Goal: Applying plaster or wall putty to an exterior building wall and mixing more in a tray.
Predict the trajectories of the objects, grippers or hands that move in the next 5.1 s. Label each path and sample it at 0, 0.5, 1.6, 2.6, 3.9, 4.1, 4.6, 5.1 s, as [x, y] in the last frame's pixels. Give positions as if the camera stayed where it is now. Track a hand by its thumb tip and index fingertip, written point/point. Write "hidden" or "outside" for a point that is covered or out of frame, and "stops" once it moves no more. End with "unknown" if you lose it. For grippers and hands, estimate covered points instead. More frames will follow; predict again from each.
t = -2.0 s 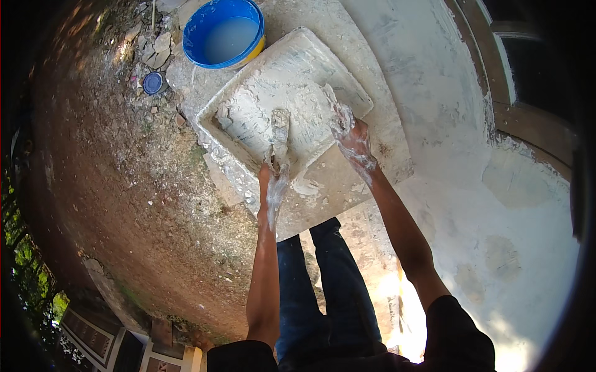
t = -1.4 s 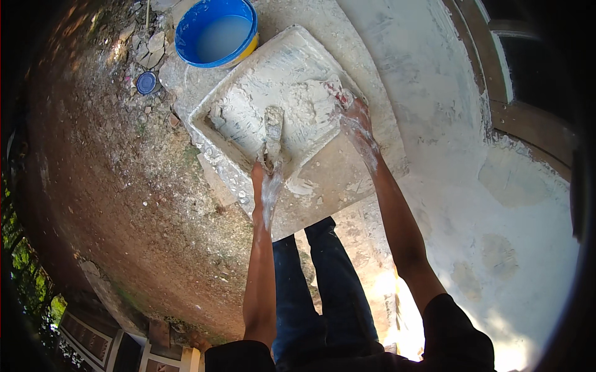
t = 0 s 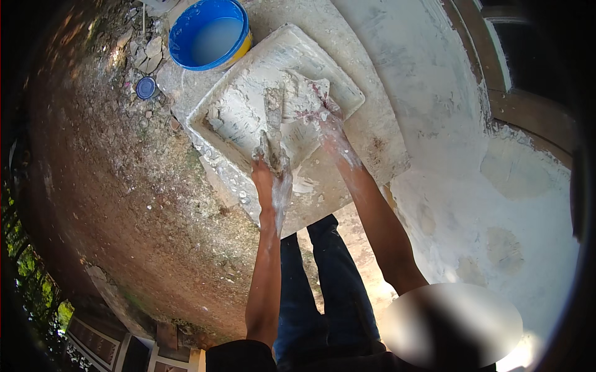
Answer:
narrow plaster-coated trowel: [274, 116] [273, 113] [295, 123] stops
wide putty scraper: [309, 95] [343, 117] [445, 205] [514, 306] hidden hidden hidden hidden
left hand: [278, 159]/[264, 150] [277, 150]/[266, 136] [387, 287]/[394, 258] [487, 318]/[493, 301] [562, 257]/[563, 258] unknown
right hand: [314, 98]/[310, 91] [360, 142]/[349, 126] [429, 247]/[437, 226] [497, 334]/[499, 310] [498, 280]/[491, 262] [502, 277]/[493, 261] [491, 274]/[488, 256] [494, 274]/[491, 257]

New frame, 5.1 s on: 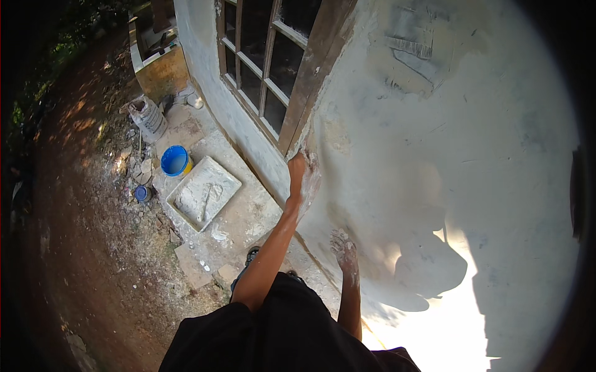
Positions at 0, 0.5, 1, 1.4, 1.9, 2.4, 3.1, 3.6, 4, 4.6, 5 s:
wide putty scraper: [307, 144] [344, 147] [329, 128] [348, 149] [330, 132] [309, 132] [321, 129] [331, 158] [336, 135] [311, 127] [337, 159]
left hand: [316, 158]/[318, 160] [339, 169]/[337, 171] [329, 151]/[329, 156] [343, 176]/[344, 175] [329, 154]/[328, 156] [315, 151]/[317, 153] [321, 147]/[323, 145] [325, 174]/[327, 169] [337, 157]/[340, 155] [314, 143]/[312, 130] [323, 173]/[327, 161]
right hand: [346, 238]/[340, 230] [340, 242]/[333, 235] [344, 244]/[334, 238] [340, 241]/[330, 237] [348, 236]/[344, 228] [385, 183]/[381, 177] [412, 195]/[407, 189] [414, 209]/[408, 204] [415, 216]/[409, 211] stops

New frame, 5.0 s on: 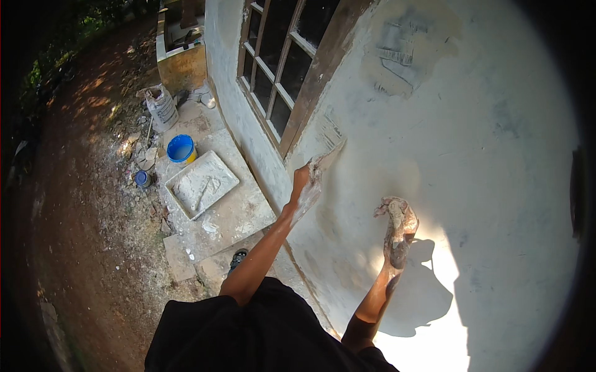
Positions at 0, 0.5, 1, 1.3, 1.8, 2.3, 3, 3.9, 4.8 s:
wide putty scraper: [329, 157] [328, 149] [328, 135] [338, 158] [328, 139] [319, 132] [336, 150] [303, 127] [312, 120]
left hand: [315, 168]/[320, 158] [321, 160]/[326, 150] [326, 147]/[329, 145] [331, 172]/[331, 172] [328, 144]/[328, 138] [315, 144]/[317, 137] [331, 171]/[332, 165] [298, 131]/[301, 127] [300, 127]/[305, 120]
right hand: [394, 210]/[387, 205] [394, 212]/[388, 210] [395, 222]/[387, 221] [386, 219]/[379, 218] [387, 217]/[378, 215] [375, 197]/[368, 194] [389, 163]/[383, 160] [400, 172]/[392, 167] [392, 168]/[384, 166]

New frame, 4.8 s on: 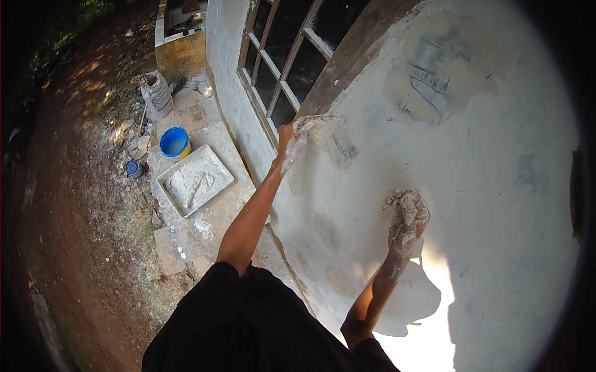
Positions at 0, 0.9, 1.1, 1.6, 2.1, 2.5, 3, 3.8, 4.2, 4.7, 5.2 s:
wide putty scraper: [319, 126] [315, 126] [335, 151] [319, 127] [343, 172] [316, 120] [342, 188] [347, 185] [314, 117] [335, 181] [317, 131]
left hand: [306, 133]/[311, 125] [304, 131]/[306, 129] [330, 172]/[331, 168] [305, 130]/[309, 124] [329, 187]/[333, 181] [303, 126]/[307, 120] [328, 198]/[333, 189] [333, 200]/[336, 193] [303, 126]/[307, 119] [324, 190]/[325, 183] [316, 145]/[316, 137]
right hand: [408, 200]/[398, 195] [402, 204]/[393, 200] [409, 212]/[400, 206] [408, 210]/[401, 205] [413, 219]/[404, 215] [408, 215]/[400, 211] [407, 211]/[398, 207] [406, 217]/[397, 213] stops

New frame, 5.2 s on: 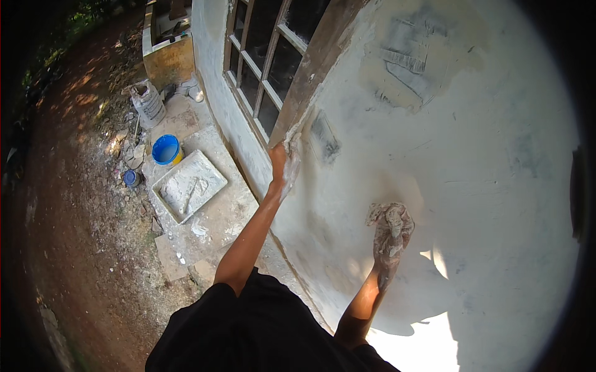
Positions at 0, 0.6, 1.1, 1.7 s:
wide putty scraper: [299, 128] [309, 127] [303, 151] [331, 162]
left hand: [298, 142]/[298, 135] [293, 130]/[298, 124] [305, 151]/[306, 148] [324, 184]/[327, 175]

